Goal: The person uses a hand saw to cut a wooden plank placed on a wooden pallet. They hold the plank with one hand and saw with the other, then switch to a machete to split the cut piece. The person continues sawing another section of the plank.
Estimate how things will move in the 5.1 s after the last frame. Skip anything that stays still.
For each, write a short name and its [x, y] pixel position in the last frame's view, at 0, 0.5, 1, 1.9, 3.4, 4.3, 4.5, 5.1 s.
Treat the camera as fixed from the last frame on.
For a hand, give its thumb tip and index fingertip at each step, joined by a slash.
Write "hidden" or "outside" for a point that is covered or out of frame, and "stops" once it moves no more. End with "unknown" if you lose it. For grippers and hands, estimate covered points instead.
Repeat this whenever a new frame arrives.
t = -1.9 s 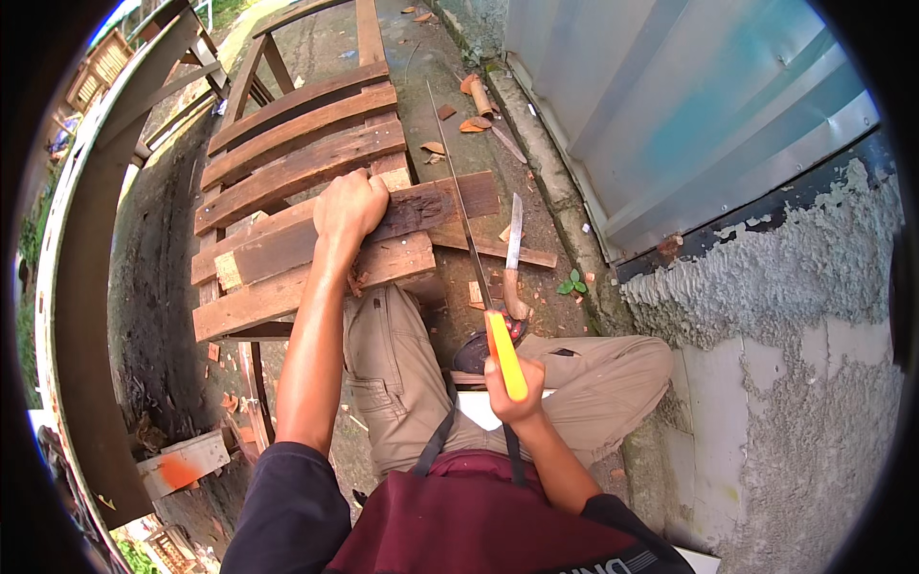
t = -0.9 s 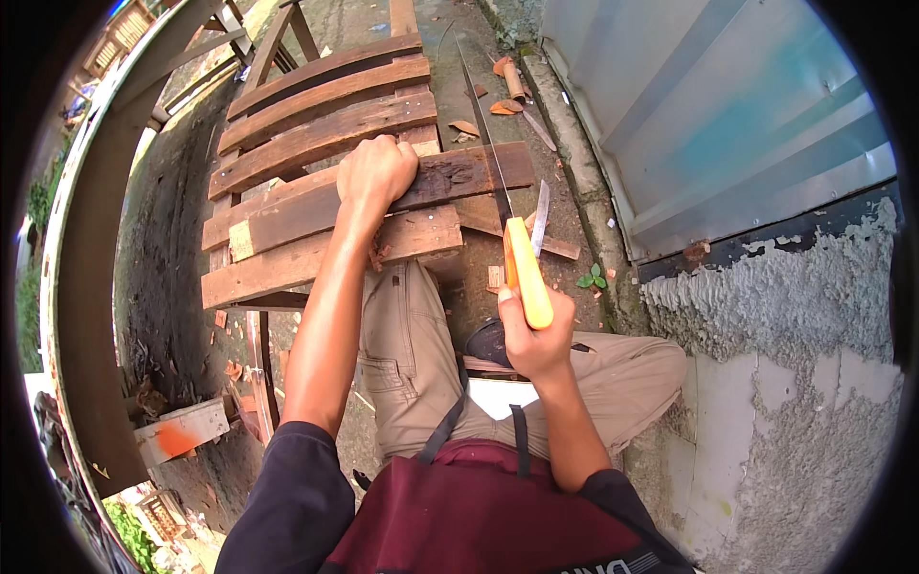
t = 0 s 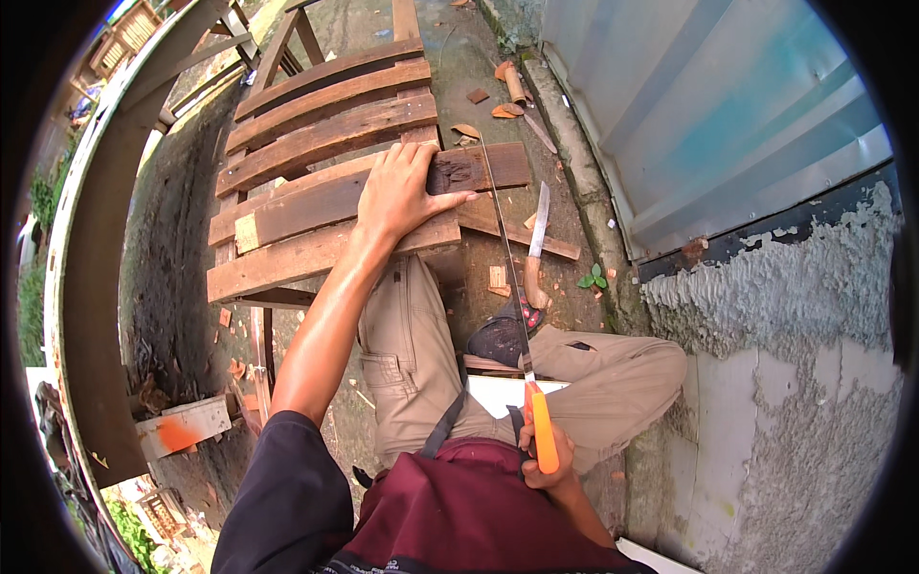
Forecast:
hand saw with orange-yellow handle: [515, 301] [499, 198] [492, 149] [514, 291] [503, 200] [514, 242] [503, 192] [502, 197]
right hand: [517, 458]/[533, 424] [497, 302]/[506, 309] [499, 251]/[503, 265] [516, 420]/[519, 412] [509, 309]/[510, 314] [515, 354]/[514, 350] [506, 310]/[506, 313] [510, 305]/[511, 310]

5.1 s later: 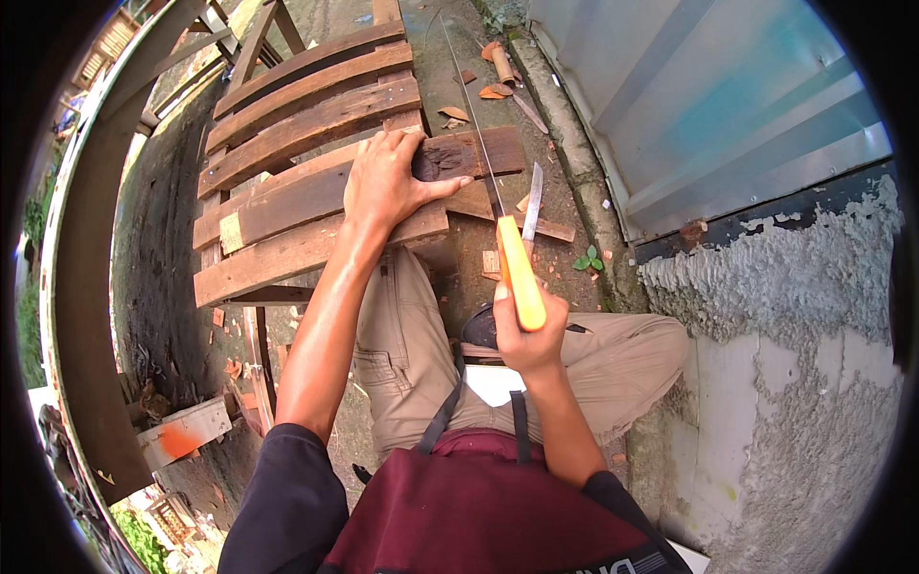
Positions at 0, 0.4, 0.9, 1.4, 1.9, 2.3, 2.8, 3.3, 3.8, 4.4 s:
hand saw with orange-yellow handle: [490, 184] [484, 149] [503, 214] [518, 280] [512, 278] [497, 201] [488, 151] [475, 135] [481, 139] [485, 147]
right hand: [503, 297]/[504, 302] [493, 275]/[494, 274] [508, 330]/[508, 327] [528, 413]/[526, 408] [524, 409]/[522, 410] [502, 313]/[503, 316] [496, 264]/[495, 267] [487, 257]/[489, 260] [492, 259]/[492, 257] [496, 269]/[501, 281]

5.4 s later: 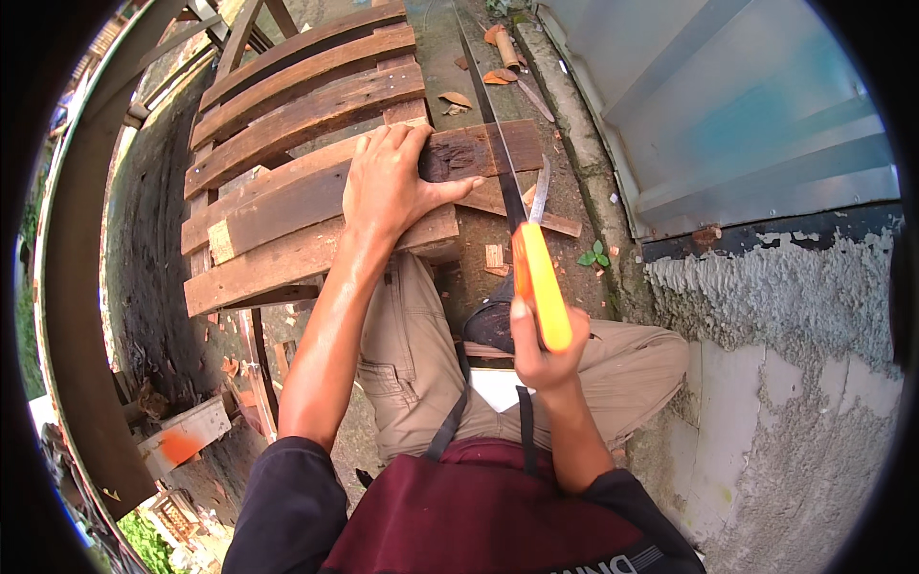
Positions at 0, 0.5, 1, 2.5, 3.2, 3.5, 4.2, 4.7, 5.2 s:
hand saw with orange-yellow handle: [510, 194] [525, 246] [518, 186] [529, 304] [527, 291] [506, 184] [522, 246] [516, 260] [527, 305]
left hand: [464, 185]/[428, 131] [467, 185]/[426, 131] [476, 186]/[427, 130] [387, 124]/[367, 138] [387, 122]/[365, 136] [387, 120]/[367, 132] [389, 124]/[370, 134] [425, 129]/[395, 134] [471, 198]/[418, 146]
right hand: [519, 315]/[521, 321] [532, 375]/[533, 372] [523, 298]/[521, 312] [533, 426]/[530, 428] [536, 411]/[534, 409] [517, 298]/[520, 316] [524, 359]/[524, 366] [510, 376]/[516, 379] [526, 417]/[527, 420]

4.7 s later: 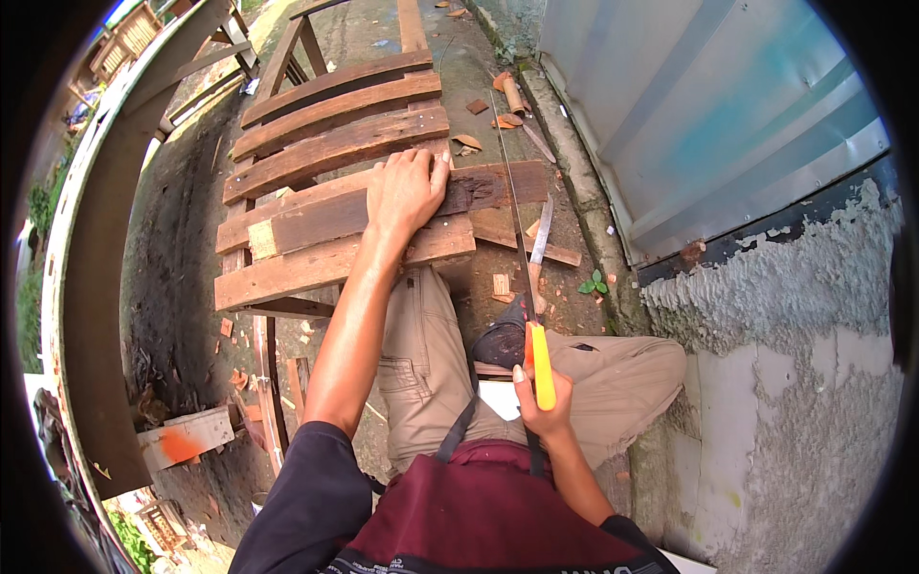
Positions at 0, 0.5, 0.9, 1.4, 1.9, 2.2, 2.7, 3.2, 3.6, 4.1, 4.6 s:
hand saw with orange-yellow handle: [523, 270] [533, 313] [517, 216] [518, 198] [517, 196] [531, 293] [522, 281] [519, 251] [512, 188] [517, 207] [523, 251]
left hand: [449, 157]/[422, 162] [485, 216]/[442, 171] [483, 213]/[440, 172] [482, 214]/[441, 171] [480, 212]/[441, 170] [482, 222]/[442, 180] [478, 217]/[440, 173] stops
right hand: [518, 372]/[523, 376] [533, 414]/[533, 419] [519, 305]/[523, 323] [521, 294]/[525, 311] [519, 295]/[526, 312] [538, 403]/[535, 409] [524, 385]/[525, 384] [521, 350]/[522, 355] [511, 291]/[516, 301] [522, 311]/[524, 318] [532, 356]/[532, 366]

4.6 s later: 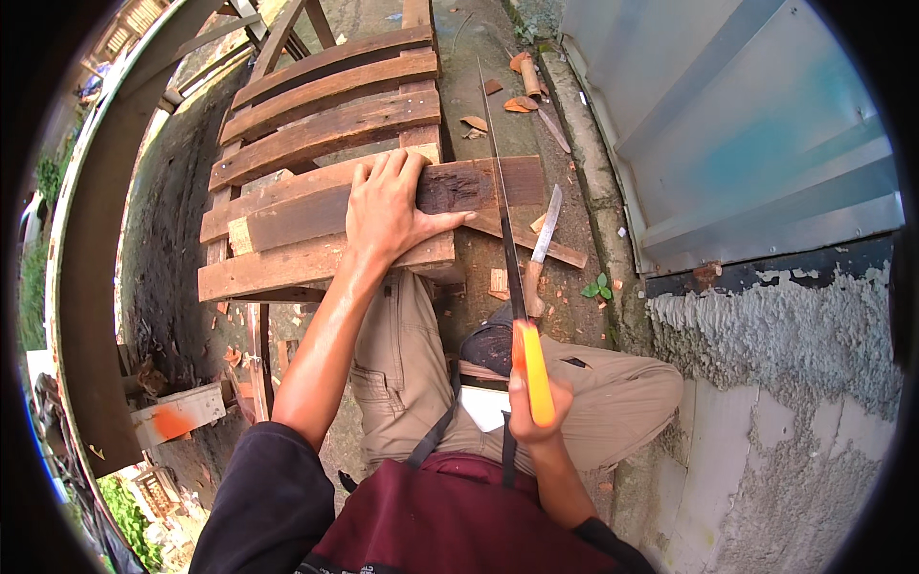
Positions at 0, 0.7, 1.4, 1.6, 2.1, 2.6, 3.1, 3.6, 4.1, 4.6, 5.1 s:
hand saw with orange-yellow handle: [511, 261] [505, 204] [512, 266] [515, 296] [516, 312] [514, 306] [514, 283] [518, 258] [512, 228] [508, 202] [503, 211]
right hand: [510, 380]/[510, 390] [497, 319]/[504, 336] [502, 382]/[505, 390] [509, 406]/[511, 418] [507, 425]/[508, 425] [507, 427]/[506, 428] [504, 407]/[506, 411] [502, 373]/[504, 378] [499, 347]/[504, 357] [490, 314]/[497, 326] [492, 324]/[495, 328]

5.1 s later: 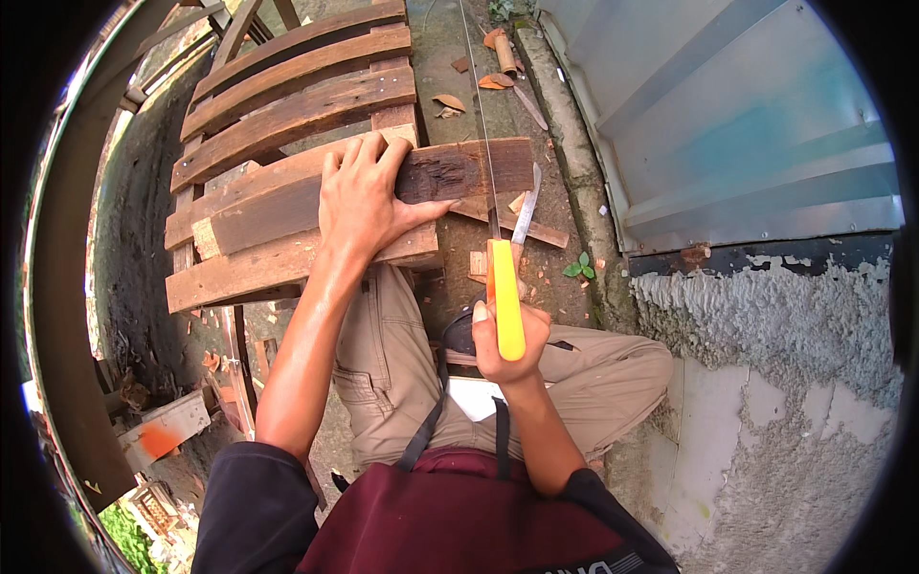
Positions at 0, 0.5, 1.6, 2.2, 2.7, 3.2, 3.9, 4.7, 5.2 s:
hand saw with orange-yellow handle: [491, 198] [503, 205] [494, 199] [501, 183] [500, 206] [496, 190] [499, 240] [536, 331] [575, 244]
dark wooden plank: [362, 192] [364, 192] [357, 193] [356, 197] [356, 195] [357, 188] [361, 193] [354, 186] [350, 101]
left hand: [444, 205]/[406, 153] [445, 210]/[408, 156] [444, 204]/[409, 150] [448, 206]/[411, 152] [447, 206]/[411, 150] [446, 200]/[412, 148] [446, 211]/[412, 157] [445, 198]/[402, 142] [461, 68]/[391, 70]
right hand: [483, 319]/[486, 322] [498, 333]/[501, 341] [494, 324]/[494, 330] [488, 309]/[492, 318] [489, 331]/[489, 339] [491, 306]/[497, 322] [489, 368]/[493, 374] [546, 468]/[549, 470] [574, 453]/[578, 447]

